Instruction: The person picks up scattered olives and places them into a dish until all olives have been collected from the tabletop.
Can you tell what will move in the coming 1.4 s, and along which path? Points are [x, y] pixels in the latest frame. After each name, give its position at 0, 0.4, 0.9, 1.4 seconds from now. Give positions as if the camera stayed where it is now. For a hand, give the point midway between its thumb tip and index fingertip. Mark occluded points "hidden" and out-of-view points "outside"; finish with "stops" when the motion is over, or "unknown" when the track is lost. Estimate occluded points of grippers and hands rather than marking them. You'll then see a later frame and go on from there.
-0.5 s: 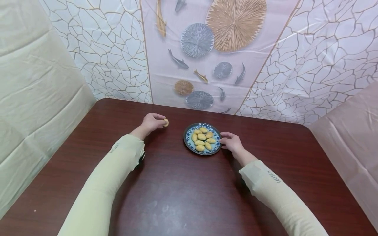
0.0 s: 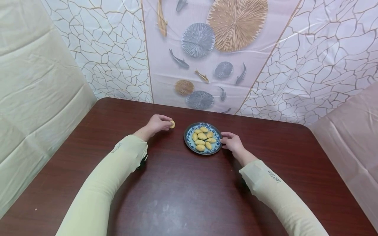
yellow-green olive: [172, 124] [179, 127] [188, 133] hidden
left hand: [176, 122] [183, 125] [193, 132] unknown

